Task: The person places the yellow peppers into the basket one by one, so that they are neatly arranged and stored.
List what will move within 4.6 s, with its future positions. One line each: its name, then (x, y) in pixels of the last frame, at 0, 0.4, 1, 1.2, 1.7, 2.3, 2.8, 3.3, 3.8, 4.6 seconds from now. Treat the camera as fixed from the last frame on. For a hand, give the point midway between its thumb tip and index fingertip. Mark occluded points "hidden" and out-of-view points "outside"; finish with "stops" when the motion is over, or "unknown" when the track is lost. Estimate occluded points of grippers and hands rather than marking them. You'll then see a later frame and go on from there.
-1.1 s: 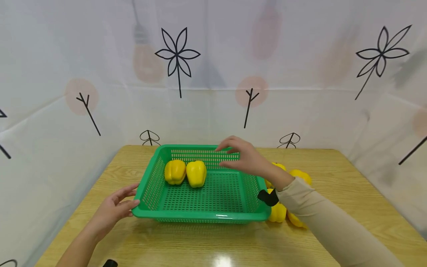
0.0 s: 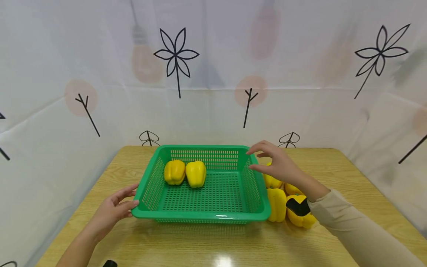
yellow bell pepper: (301, 212) (301, 212) (301, 212) (301, 212) (301, 212) (301, 212) (301, 212) (303, 211) (303, 210) (307, 195)
right hand: (255, 162) (264, 164) (278, 173) (282, 177) (291, 187) (299, 198) (304, 210) (305, 214) (306, 213) (309, 197)

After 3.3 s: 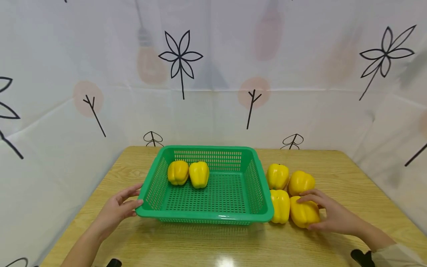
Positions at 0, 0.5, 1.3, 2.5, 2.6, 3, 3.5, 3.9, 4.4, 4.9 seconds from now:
yellow bell pepper: (305, 212) (305, 211) (308, 196) (284, 174) (282, 173) (273, 169) (260, 165) (249, 162) (235, 158) (224, 157)
right hand: (309, 216) (310, 214) (312, 199) (289, 178) (287, 177) (278, 173) (265, 168) (253, 164) (239, 160) (228, 160)

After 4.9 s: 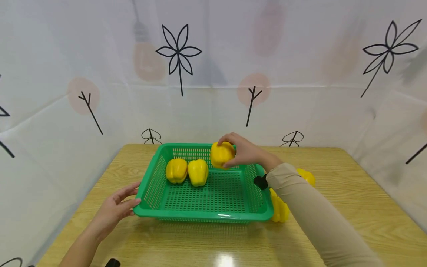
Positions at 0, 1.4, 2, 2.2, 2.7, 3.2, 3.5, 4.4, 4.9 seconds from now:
yellow bell pepper: (223, 155) (216, 172) stops
right hand: (227, 157) (221, 174) (221, 167) (219, 164) (222, 165) (237, 163) (247, 161) (277, 162) (288, 166)

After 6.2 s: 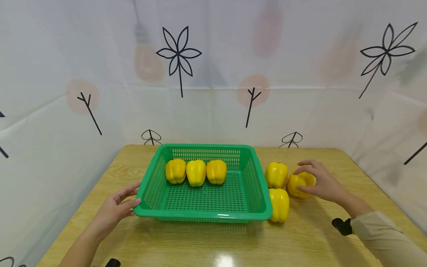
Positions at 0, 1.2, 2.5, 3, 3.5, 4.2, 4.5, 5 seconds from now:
yellow bell pepper: (301, 184) (299, 183) (300, 169) (291, 165) (280, 160) (257, 152) (247, 149) (234, 151)
right hand: (303, 183) (305, 189) (307, 175) (299, 172) (289, 166) (266, 159) (256, 156) (240, 157)

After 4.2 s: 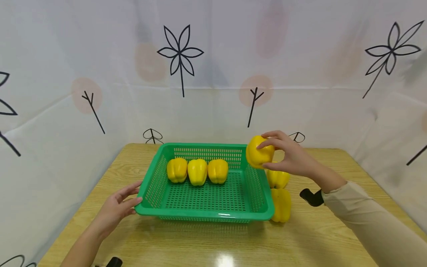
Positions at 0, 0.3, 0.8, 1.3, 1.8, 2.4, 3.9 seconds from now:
yellow bell pepper: (260, 152) (250, 150) (236, 151) (221, 154) (207, 162) (192, 172) (180, 195)
right hand: (268, 159) (258, 156) (242, 157) (226, 159) (212, 166) (199, 177) (189, 195)

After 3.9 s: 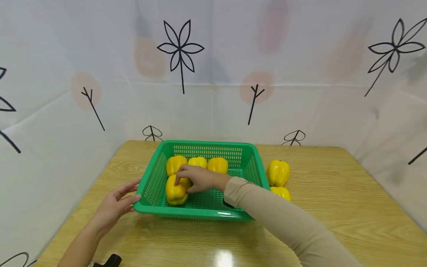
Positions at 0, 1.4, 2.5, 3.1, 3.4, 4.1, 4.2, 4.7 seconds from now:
right hand: (187, 190) (196, 174) (245, 171) (263, 174) (271, 178) (283, 190) (285, 192) (286, 196)

